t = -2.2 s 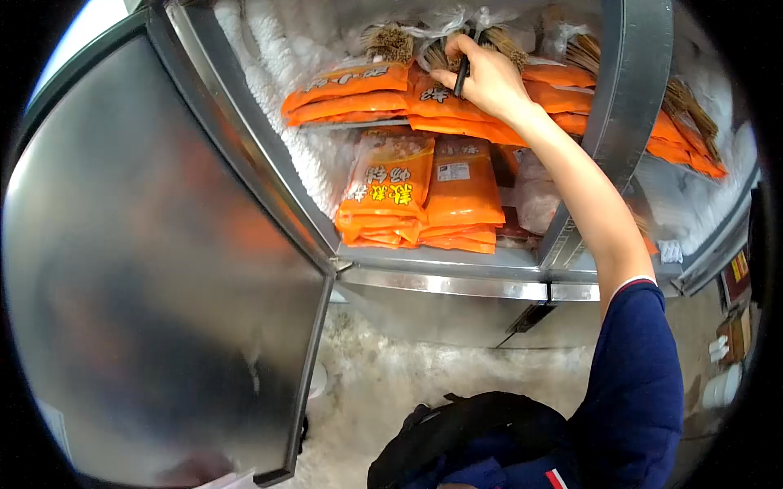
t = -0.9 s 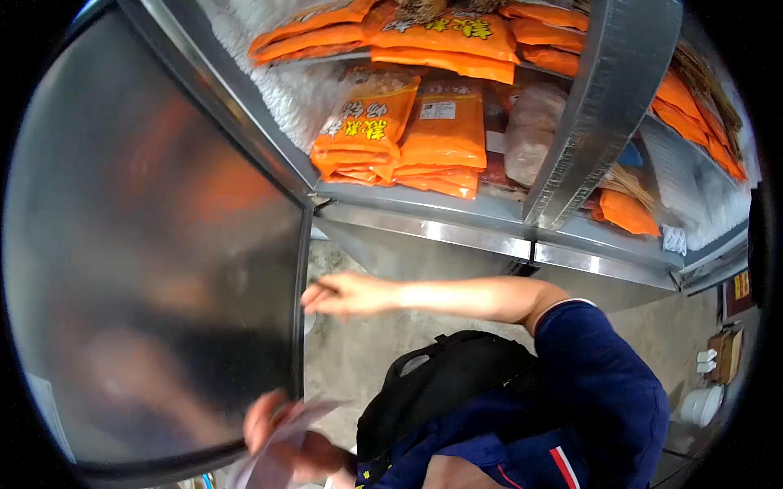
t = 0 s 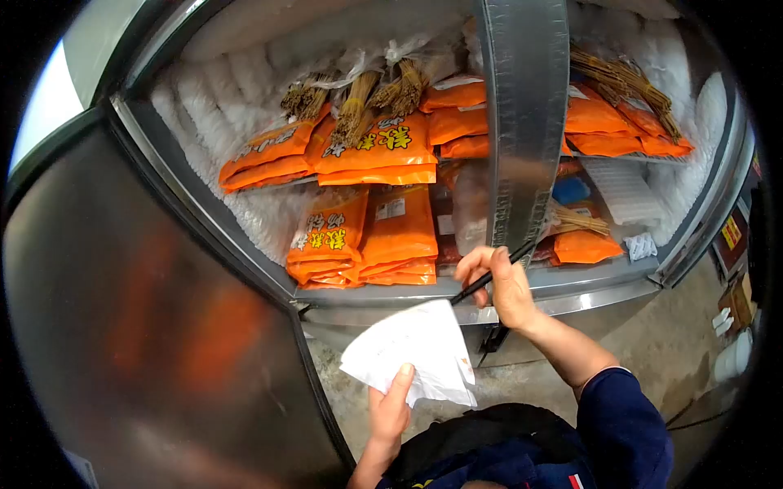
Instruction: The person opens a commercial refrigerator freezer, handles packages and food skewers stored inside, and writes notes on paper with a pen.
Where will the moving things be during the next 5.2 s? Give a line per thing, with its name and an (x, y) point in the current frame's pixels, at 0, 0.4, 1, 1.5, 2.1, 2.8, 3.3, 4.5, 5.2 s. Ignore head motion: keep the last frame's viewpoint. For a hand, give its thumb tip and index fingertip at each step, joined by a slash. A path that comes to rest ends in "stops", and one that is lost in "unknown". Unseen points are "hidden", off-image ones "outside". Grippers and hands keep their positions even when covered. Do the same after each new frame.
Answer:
black pen: (492, 274) (475, 314) (390, 370) (357, 131) (356, 22) (347, 15) (338, 41) (405, 156) (409, 158)
folded white paper sheets: (410, 355) (351, 342) (328, 350) (313, 352) (298, 353) (300, 354) (304, 354) (319, 358) (323, 358)
skewer bundle in a clear bag with a loop handle: (356, 100) (356, 100) (356, 100) (345, 108) (344, 50) (338, 37) (328, 57) (323, 108) (323, 108)
left hand: (406, 367)/(398, 340) (353, 362)/(350, 339) (339, 375)/(335, 350) (314, 377)/(308, 349) (297, 370)/(298, 354) (297, 367)/(300, 353) (302, 368)/(305, 354) (319, 379)/(314, 356) (320, 379)/(315, 356)
right hand: (490, 251)/(457, 279) (449, 307)/(444, 295) (359, 368)/(352, 359) (343, 158)/(352, 101) (324, 49)/(356, 13) (315, 39)/(351, 6) (312, 63)/(341, 24) (404, 147)/(398, 140) (417, 162)/(410, 154)

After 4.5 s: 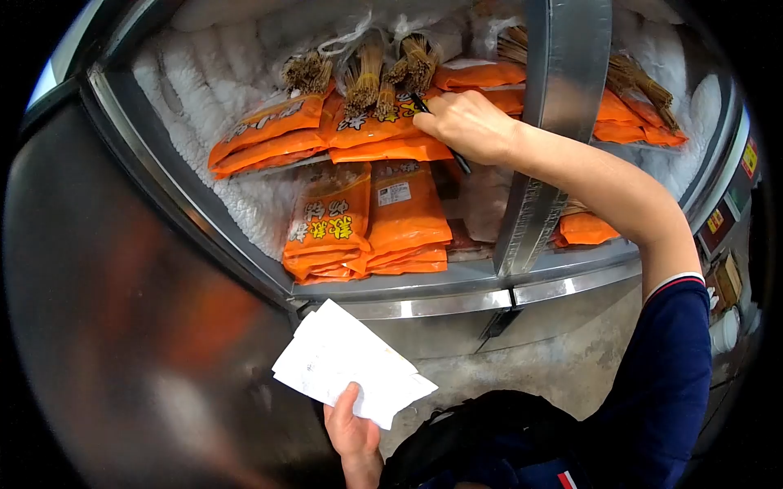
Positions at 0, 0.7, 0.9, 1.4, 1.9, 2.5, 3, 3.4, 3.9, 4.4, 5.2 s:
black pen: (440, 132) (446, 134) (451, 130) (454, 68) (461, 136) (417, 125) (501, 350) (449, 387) (441, 389) stops
folded white paper sheets: (349, 363) (353, 363) (351, 360) (347, 359) (357, 357) (362, 362) (385, 354) (395, 358) (393, 357) (390, 358) hidden
orange package with yellow characters: (384, 120) (389, 124) (390, 122) (385, 84) (394, 119) (392, 118) (408, 209) stops
left hand: (354, 388)/(340, 361) (356, 388)/(341, 361) (356, 386)/(342, 359) (353, 382)/(339, 353) (359, 379)/(346, 353) (369, 387)/(353, 360) (387, 378)/(384, 356) (402, 388)/(400, 361) (396, 381)/(399, 355) (393, 383)/(395, 356) unknown
right hand: (440, 122)/(433, 114) (454, 139)/(448, 130) (455, 126)/(447, 118) (451, 60)/(439, 54) (450, 146)/(452, 134) (435, 152)/(430, 143) (479, 348)/(456, 340) (415, 389)/(411, 381) (409, 382)/(406, 379) stops

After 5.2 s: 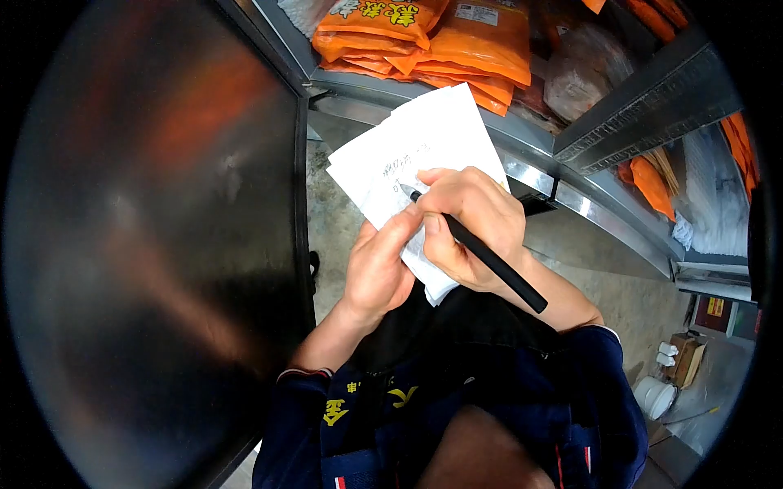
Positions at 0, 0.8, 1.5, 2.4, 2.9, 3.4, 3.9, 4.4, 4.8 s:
black pen: (475, 247) (471, 252) (477, 241) (488, 235) (476, 233) (483, 225) (476, 222) (488, 228) (464, 264)
folded white paper sheets: hidden (413, 174) (413, 171) (401, 174) stops
right hand: (428, 214)/(431, 205) (426, 212)/(427, 206) (433, 203)/(436, 196) (442, 203)/(448, 190) (433, 200)/(439, 191) (443, 188)/(445, 182) (439, 188)/(446, 179) (444, 200)/(450, 187) (419, 235)/(418, 224)

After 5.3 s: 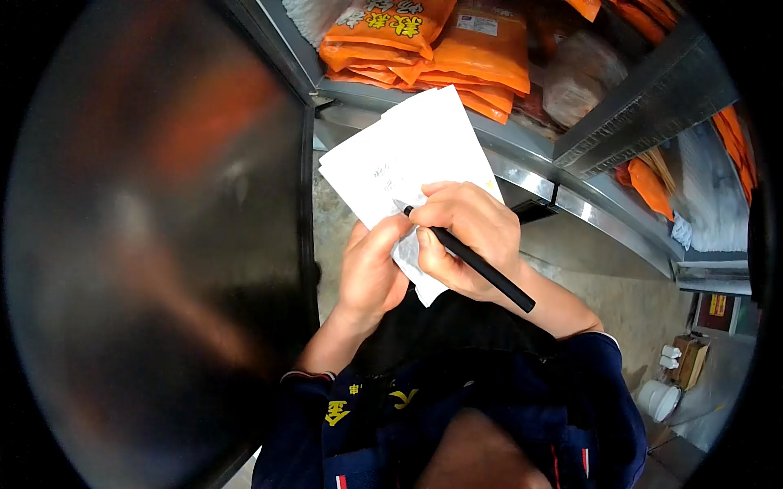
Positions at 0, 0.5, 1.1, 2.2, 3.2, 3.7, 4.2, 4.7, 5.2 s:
black pen: (466, 256) (469, 254) (466, 252) (473, 246) (481, 244) (481, 244) (489, 239) stops
right hand: (426, 228)/(425, 218) (427, 226)/(426, 215) (429, 223)/(428, 213) (435, 218)/(437, 207) (439, 216)/(443, 207) (446, 213)/(448, 204) (450, 208)/(455, 200) (453, 202)/(457, 197) (459, 203)/(466, 194)

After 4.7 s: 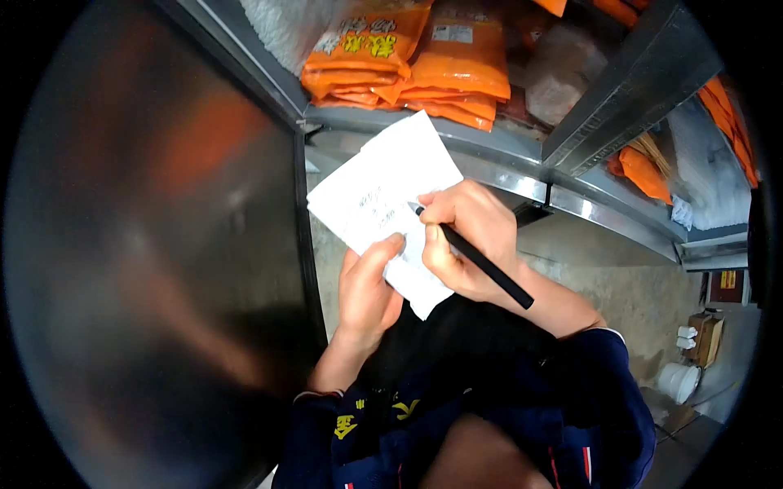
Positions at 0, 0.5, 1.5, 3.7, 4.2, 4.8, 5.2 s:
black pen: (472, 256) (473, 254) (497, 202) hidden hidden hidden hidden
left hand: (396, 240)/(393, 196) (398, 241)/(392, 194) (396, 243)/(385, 195) (322, 187)/(302, 181) (337, 182)/(319, 178) (345, 228)/(328, 223) (351, 211)/(336, 207)
right hand: (433, 225)/(436, 220) (439, 226)/(442, 217) (453, 216)/(480, 175) unknown

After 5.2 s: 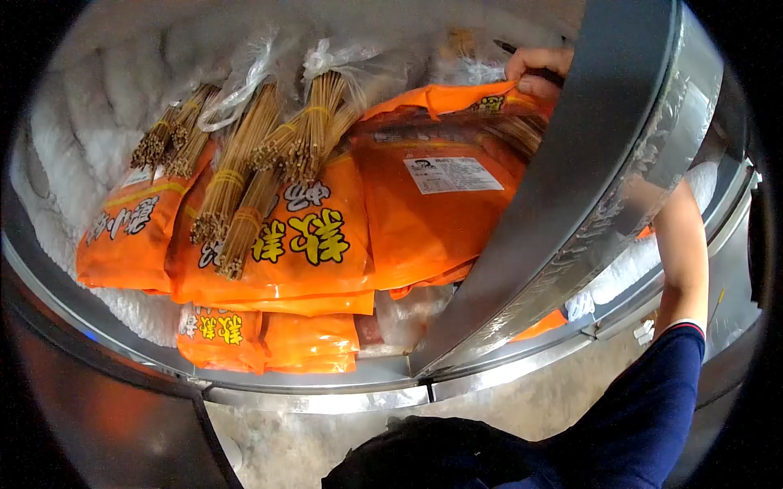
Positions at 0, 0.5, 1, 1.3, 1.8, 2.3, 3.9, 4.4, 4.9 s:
black pen: (532, 65) (540, 44) (544, 61) (593, 102) (662, 189) (700, 278) hidden hidden hidden
orange package with white label: (447, 104) (448, 72) (454, 88) (435, 141) (441, 150) (441, 150) hidden hidden (417, 153)
left hand: (262, 488)/(250, 482) (245, 472)/(235, 465) (232, 461)/(225, 452) (226, 459)/(220, 449) (209, 455)/(205, 443) outside/(206, 479) unknown
right hand: (516, 75)/(517, 76) (512, 51)/(518, 57) (528, 96)/(520, 91) (541, 153)/(527, 135) (584, 164)/(572, 131) (694, 276)/(691, 266) unknown

